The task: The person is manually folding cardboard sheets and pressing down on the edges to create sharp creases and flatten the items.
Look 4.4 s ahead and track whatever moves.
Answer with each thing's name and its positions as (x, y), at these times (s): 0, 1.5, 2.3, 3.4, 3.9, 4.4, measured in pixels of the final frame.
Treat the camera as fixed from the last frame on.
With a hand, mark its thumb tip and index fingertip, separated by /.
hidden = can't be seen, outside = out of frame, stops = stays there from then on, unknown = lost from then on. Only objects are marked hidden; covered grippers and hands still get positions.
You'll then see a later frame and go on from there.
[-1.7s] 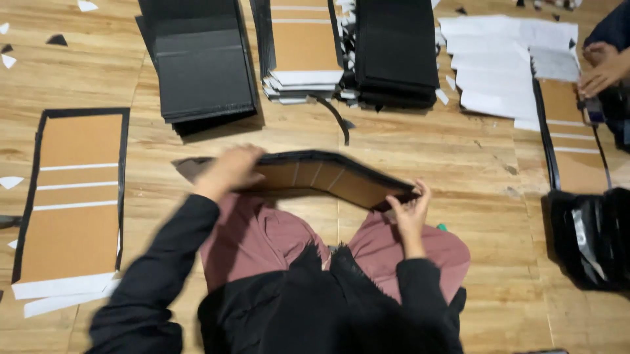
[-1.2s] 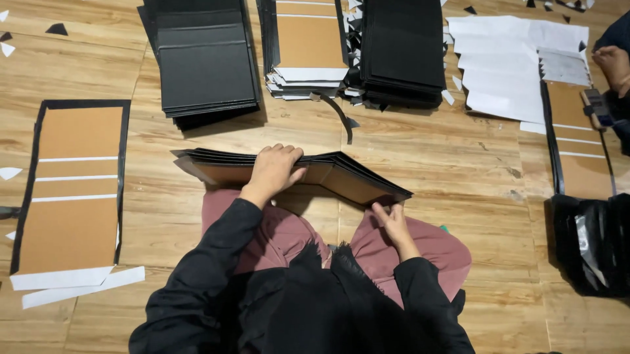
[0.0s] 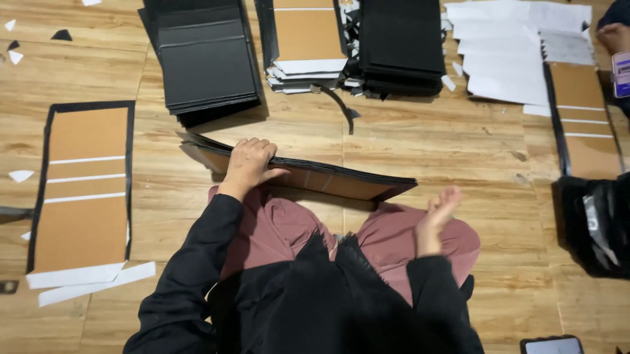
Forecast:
stack of black and brown cardboard covers: (300, 175) (285, 204) (334, 105) (406, 29) stops
stack of black and brown cardboard covers: (306, 20) (306, 20) (306, 20) (306, 20) (303, 12) (305, 6)
left hand: (283, 173)/(268, 158) (236, 205)/(179, 203) (296, 41)/(275, 26) (301, 105)/(292, 93) (280, 58)/(264, 67) (284, 43)/(262, 58)
right hand: (461, 194)/(454, 189) (365, 210)/(366, 214) (409, 164)/(411, 157) (395, 96)/(397, 100) (344, 138)/(355, 130) (343, 139)/(354, 129)

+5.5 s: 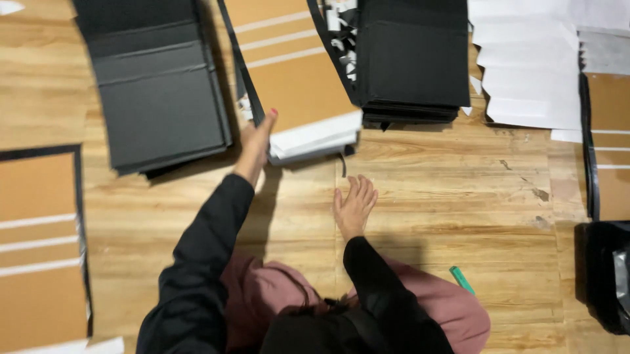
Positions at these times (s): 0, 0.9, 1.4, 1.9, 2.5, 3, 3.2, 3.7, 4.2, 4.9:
stack of black and brown cardboard covers: (282, 49) (288, 303) (317, 286) (332, 252) (325, 248) (323, 252) (322, 252) (307, 292) (296, 265) (304, 273)
left hand: (277, 103)/(265, 116) outside/(194, 351) (203, 301)/(202, 278) (319, 262)/(316, 236) (328, 260)/(318, 237) (322, 267)/(317, 246) (323, 272)/(319, 252) (299, 316)/(297, 319) (241, 340)/(201, 312) (204, 276)/(187, 272)
right hand: (336, 192)/(350, 179) (338, 259)/(314, 198) (414, 302)/(419, 276) (381, 268)/(388, 243) (497, 284)/(461, 233) (481, 286)/(444, 243) (466, 253)/(425, 241) (409, 275)/(407, 273) (387, 275)/(391, 259) (400, 284)/(410, 253)

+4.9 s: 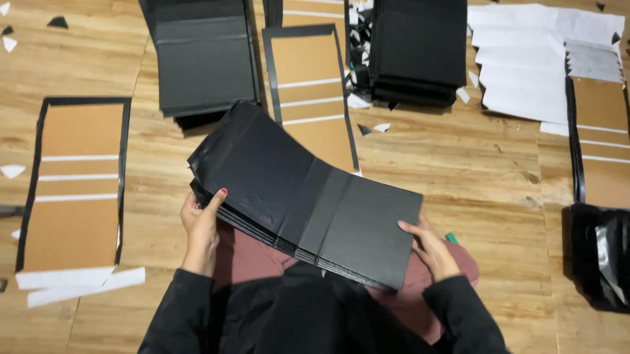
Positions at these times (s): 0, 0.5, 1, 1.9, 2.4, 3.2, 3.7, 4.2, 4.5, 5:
stack of black and brown cardboard covers: (310, 206) (457, 0) (427, 14) (423, 23) (423, 23) (423, 23) (423, 23) hidden hidden hidden
single black-edged brown cardboard cover: (311, 102) (311, 102) (311, 102) (314, 119) (328, 173) (355, 249) (392, 154) (444, 20) (423, 20) (431, 36)
left hand: (227, 188)/(213, 185) outside (278, 155)/(262, 148) (301, 160)/(285, 164) (316, 206)/(314, 205) (298, 260)/(309, 253) (319, 159)/(336, 159) outside (299, 78)/(288, 75) (281, 61)/(267, 66)
right hand: (394, 222)/(405, 203) (478, 96)/(486, 93) (442, 58)/(456, 79) (347, 177)/(359, 179) (392, 217)/(398, 214) (369, 239)/(375, 225) (369, 211)/(374, 208) (480, 87)/(481, 99) (463, 76)/(452, 90) (353, 65)/(356, 70)

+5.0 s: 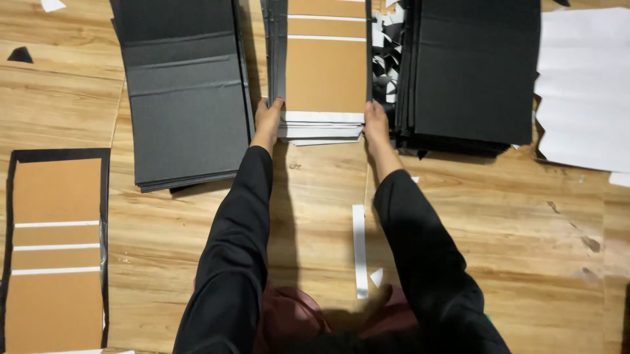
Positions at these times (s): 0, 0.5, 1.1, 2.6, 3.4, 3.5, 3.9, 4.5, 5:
stack of black and brown cardboard covers: (326, 34) (330, 46) (333, 198) (348, 270) (333, 263) (334, 262) (329, 260) (285, 314) (280, 310)
left hand: (281, 98)/(265, 99) (278, 119)/(270, 118) (311, 257)/(301, 253) (360, 298)/(363, 279) (360, 289)/(360, 276) (361, 289)/(361, 277) (347, 292)/(359, 281) outside (192, 316)/(180, 314)
right hand: (368, 102)/(372, 103) (361, 129)/(367, 128) (383, 270)/(385, 262) (415, 302)/(423, 282) (450, 301)/(469, 266) (433, 295)/(465, 264) (484, 291)/(462, 264) (374, 316)/(380, 298) (376, 324)/(387, 300)

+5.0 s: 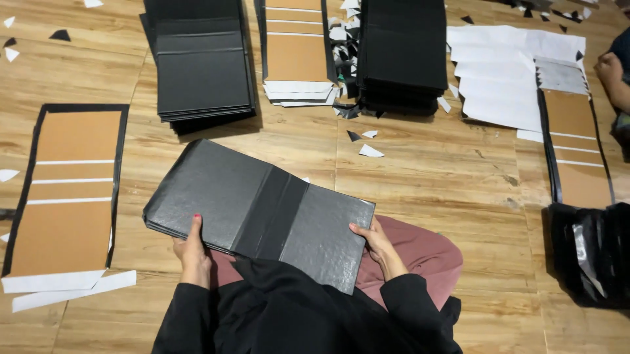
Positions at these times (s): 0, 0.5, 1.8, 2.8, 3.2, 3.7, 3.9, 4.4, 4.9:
stack of black and brown cardboard covers: (268, 214) (271, 204) (412, 30) stops
stack of black and brown cardboard covers: (295, 28) (295, 28) (295, 28) (300, 21) (297, 34) (295, 112) (279, 159) (270, 225) (336, 183)
left hand: (196, 207)/(183, 217) (209, 196)/(191, 192) (287, 106)/(276, 99) (278, 57)/(264, 69) (290, 71)/(279, 82) (272, 132)/(260, 132) (232, 187)/(219, 178) (217, 265)/(213, 244) (245, 184)/(247, 164)
right hand: (347, 223)/(356, 210) (356, 225)/(360, 215) (381, 130)/(385, 130) (335, 158)/(347, 145) (335, 159)/(347, 145) (385, 173)/(384, 163) (363, 171)/(375, 141) (330, 179)/(319, 155) (397, 188)/(395, 163)

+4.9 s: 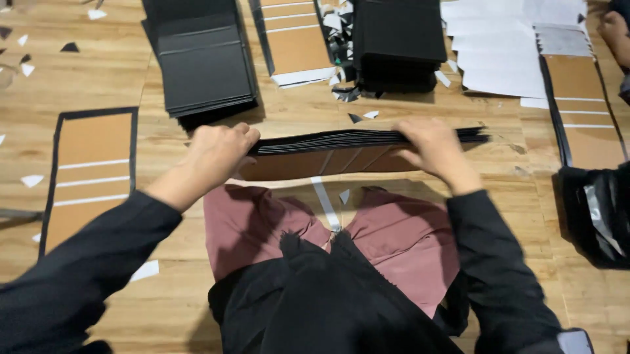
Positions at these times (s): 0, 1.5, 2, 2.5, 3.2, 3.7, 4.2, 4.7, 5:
stack of black and brown cardboard covers: (335, 155) (318, 166) (309, 177) (265, 196) (271, 185) (315, 65) outside (409, 21) (409, 21)
left hand: (247, 162)/(248, 142) (336, 169)/(334, 150) (270, 185)/(277, 168) (209, 197)/(225, 182) (224, 170)/(207, 175) (272, 56)/(252, 40) unknown
right hand: (395, 155)/(391, 130) (446, 162)/(414, 155) (387, 185)/(389, 180) (351, 216)/(346, 215) (346, 203)/(352, 201) (408, 165)/(412, 150) (436, 36)/(450, 45) (468, 102)/(472, 101) (504, 168)/(517, 176)

